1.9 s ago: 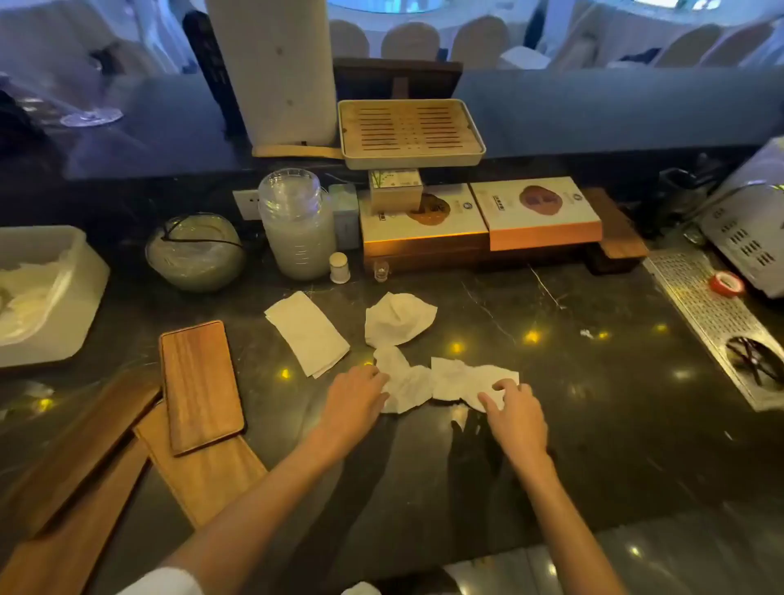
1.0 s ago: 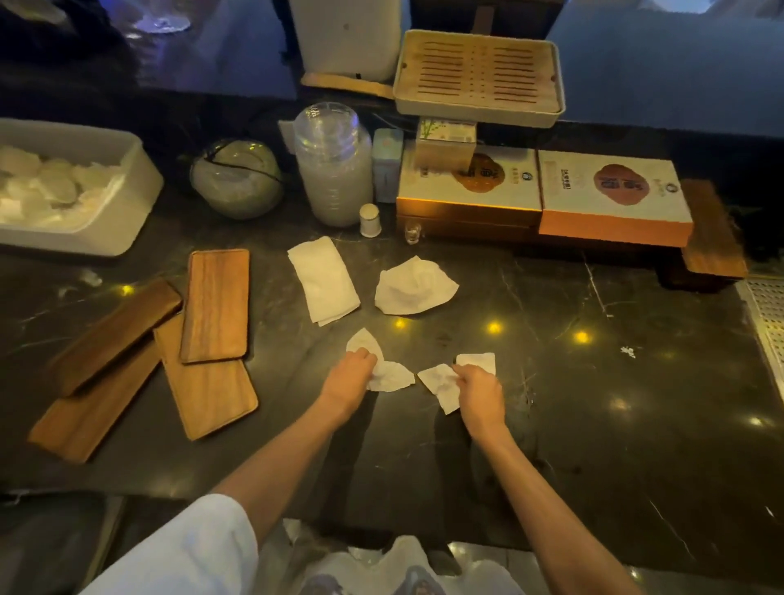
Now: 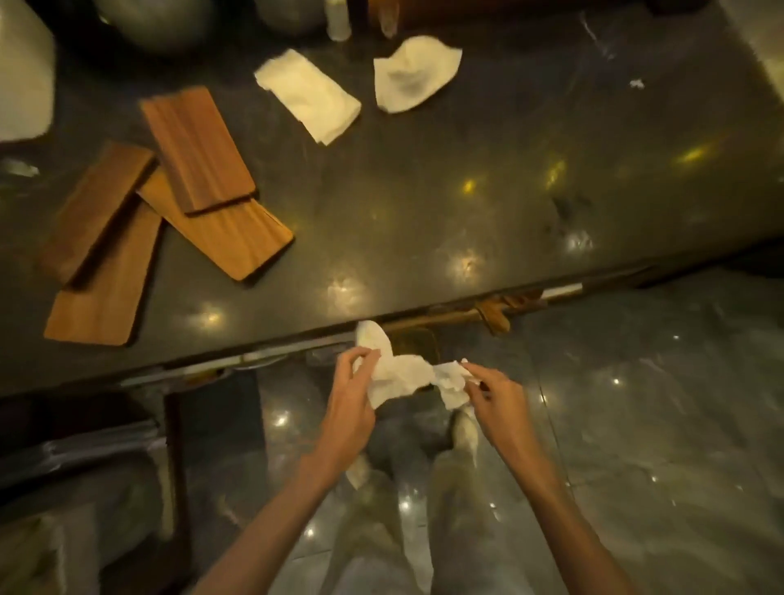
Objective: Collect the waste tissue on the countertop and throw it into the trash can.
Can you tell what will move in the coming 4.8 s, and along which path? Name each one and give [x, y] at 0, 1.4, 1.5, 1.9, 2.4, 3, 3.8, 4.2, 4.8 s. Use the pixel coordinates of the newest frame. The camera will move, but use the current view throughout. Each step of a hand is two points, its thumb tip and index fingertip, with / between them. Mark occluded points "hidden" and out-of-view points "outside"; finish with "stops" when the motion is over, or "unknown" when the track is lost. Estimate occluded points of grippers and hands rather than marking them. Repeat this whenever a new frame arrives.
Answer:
creased white tissue: [452, 383] [410, 363] [409, 364] hidden hidden hidden hidden hidden hidden
folded white tissue: [309, 96] [309, 96] [309, 96] [309, 96] [309, 96] [309, 96] [309, 96] [314, 93] [312, 129]
rounded crumpled white tissue: [415, 72] [415, 72] [415, 72] [415, 72] [415, 72] [415, 72] [415, 72] [404, 71] [397, 105]
left hand: [381, 385]/[378, 350] [396, 373]/[398, 353] [403, 372]/[401, 352] [411, 402]/[399, 376] [399, 486]/[381, 423] [365, 282]/[329, 232] [297, 66]/[282, 62] [312, 73]/[304, 67] [301, 109]/[304, 109]
right hand: [466, 385]/[459, 366] [410, 376]/[409, 362] [410, 377]/[411, 359] [432, 398]/[442, 368] [472, 485]/[497, 410] [511, 280]/[521, 209] [403, 62]/[418, 46] [400, 57]/[414, 50] [408, 86]/[395, 81]

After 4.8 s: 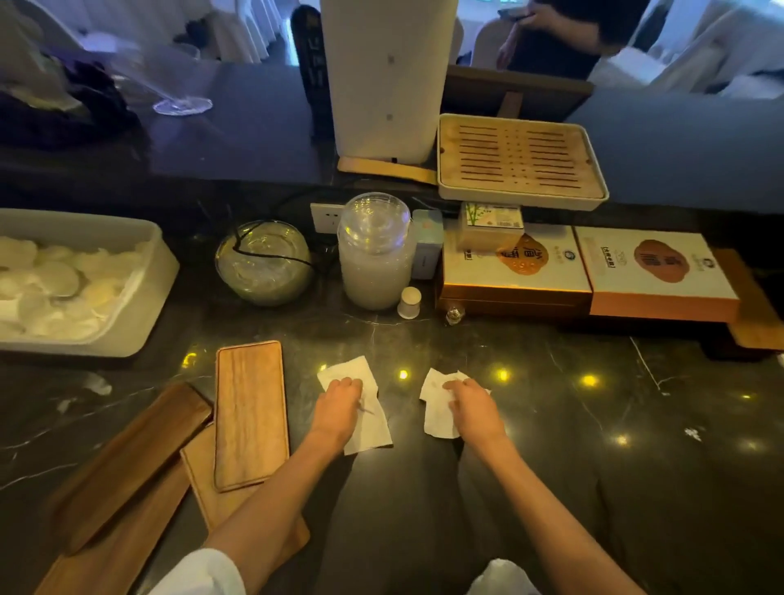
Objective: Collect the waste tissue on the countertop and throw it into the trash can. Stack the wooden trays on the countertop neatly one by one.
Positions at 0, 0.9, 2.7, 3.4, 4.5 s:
folded white tissue: [360, 405] [331, 591] outside outside hidden
rounded crumpled white tissue: [445, 401] outside outside outside hidden
left hand: [354, 400]/[357, 396] [314, 588]/[320, 569] outside outside outside
right hand: [458, 402]/[447, 384] outside outside outside outside

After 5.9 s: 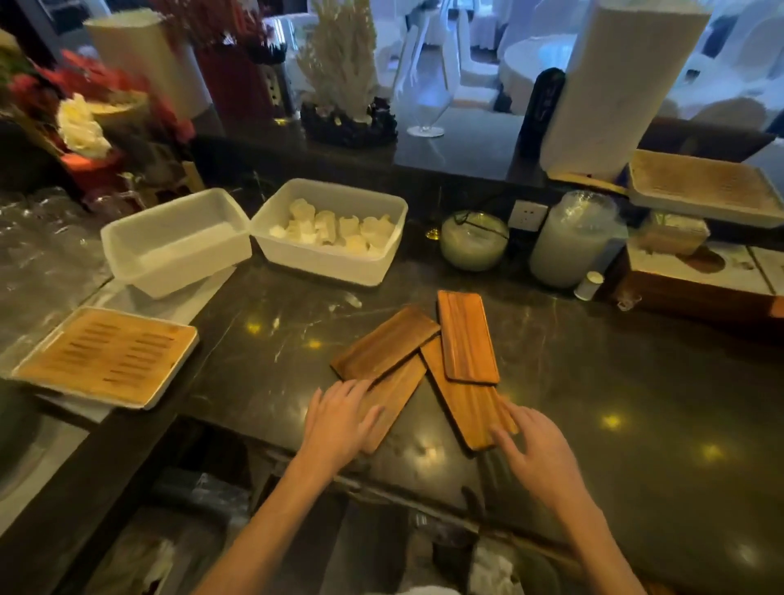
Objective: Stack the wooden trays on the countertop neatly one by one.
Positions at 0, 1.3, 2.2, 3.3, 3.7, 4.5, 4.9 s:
dark wooden tray: [385, 345] [377, 319] [598, 459] [613, 466] stops
reddish wooden tray: [467, 336] [467, 336] [467, 336] [467, 336] [469, 336] [555, 370] [599, 454]
left hand: [380, 402]/[371, 377] [341, 335]/[349, 312] [536, 434]/[548, 421] [472, 311]/[471, 310] [456, 291]/[453, 286] [484, 348]/[489, 344] [530, 442]/[532, 434]
right hand: [492, 426]/[502, 400] [410, 308]/[401, 290] [674, 484]/[676, 467] [542, 378]/[549, 371] [494, 371]/[504, 367] [606, 396]/[614, 368] [672, 475]/[670, 457]

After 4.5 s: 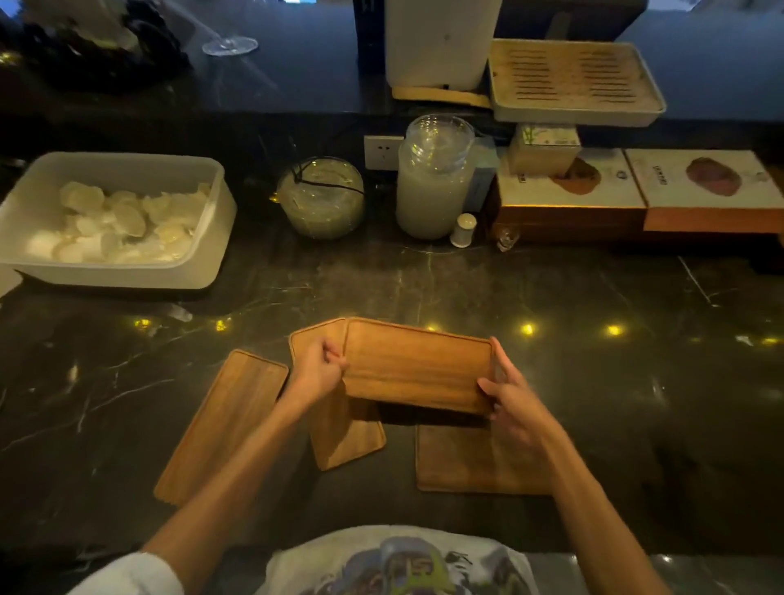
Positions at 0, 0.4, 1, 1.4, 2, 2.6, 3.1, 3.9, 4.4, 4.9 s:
reddish wooden tray: [419, 367] [477, 446] [491, 455] [486, 449] [476, 449] [476, 449] [476, 449] hidden hidden hidden
light wooden tray: [339, 411] [339, 411] [339, 411] [339, 411] [339, 411] [333, 393] [398, 385] [483, 444] stops
left hand: [336, 359]/[339, 353] [405, 452]/[407, 442] [428, 453]/[422, 438] [415, 446]/[417, 439] [370, 413]/[364, 407] [333, 463]/[325, 464] [337, 415]/[320, 407] [417, 438]/[421, 422] [428, 448]/[432, 428] [428, 456]/[430, 427]
right hand: [479, 381]/[488, 342] [552, 447]/[551, 422] [575, 457]/[568, 432] [563, 449]/[558, 428] [512, 402]/[517, 381] [325, 332]/[318, 325] [466, 347]/[465, 336] [558, 449]/[563, 434] [560, 438]/[571, 426] [551, 439]/[553, 420]

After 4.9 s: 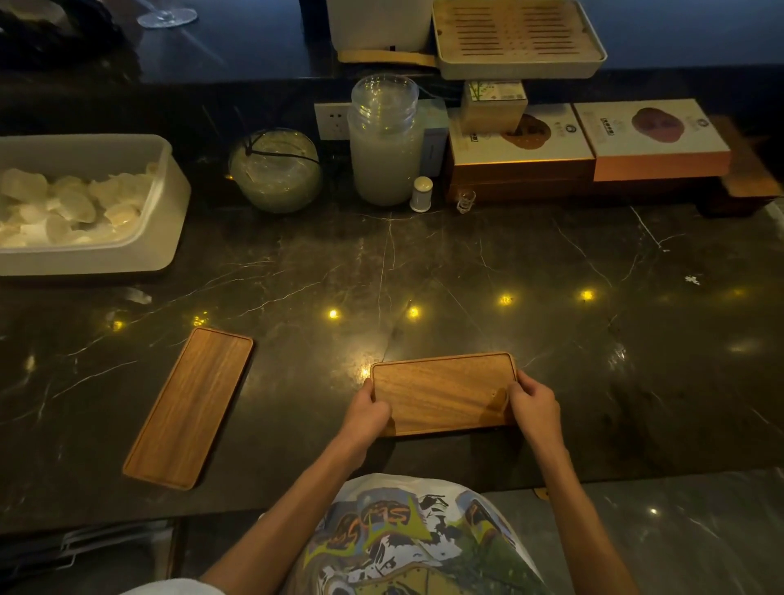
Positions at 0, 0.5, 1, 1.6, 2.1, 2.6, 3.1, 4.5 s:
brown wooden tray: [189, 406] [189, 406] [183, 406] [202, 400] [437, 377] [445, 395] stops
left hand: [392, 408]/[394, 382] [316, 388]/[309, 371] [152, 461]/[131, 470] [141, 462]/[123, 442] [360, 385]/[355, 365] [378, 397]/[367, 378] [390, 399]/[375, 374] [385, 396]/[396, 390]
right hand: [511, 383]/[514, 367] [440, 354]/[451, 335] [224, 341]/[237, 327] [260, 337]/[264, 334] [510, 371]/[514, 364] [520, 395]/[522, 388] [527, 400]/[520, 382] [519, 373]/[498, 374]

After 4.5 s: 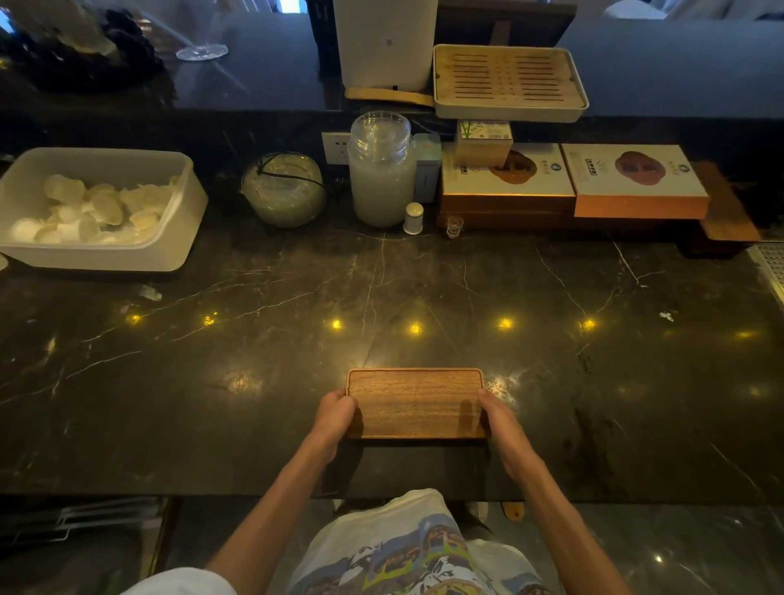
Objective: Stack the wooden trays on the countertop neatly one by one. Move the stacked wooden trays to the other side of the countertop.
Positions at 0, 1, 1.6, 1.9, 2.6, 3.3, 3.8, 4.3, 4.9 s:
brown wooden tray: [415, 402] [419, 383] [422, 391] [417, 392] [422, 393] [419, 393] [417, 393] [426, 409] [680, 470]
left hand: [357, 401]/[368, 396] [358, 399]/[355, 368] [373, 408]/[381, 374] [372, 409]/[380, 377] [394, 415]/[393, 353] [369, 410]/[361, 379] [364, 413]/[361, 379] [372, 411]/[369, 399] [594, 392]/[592, 389]
right hand: [480, 390]/[463, 390] [478, 398]/[484, 367] [465, 416]/[483, 362] [451, 412]/[469, 354] [462, 415]/[464, 362] [477, 416]/[476, 386] [475, 410]/[474, 378] [480, 420]/[480, 401] [702, 506]/[674, 487]

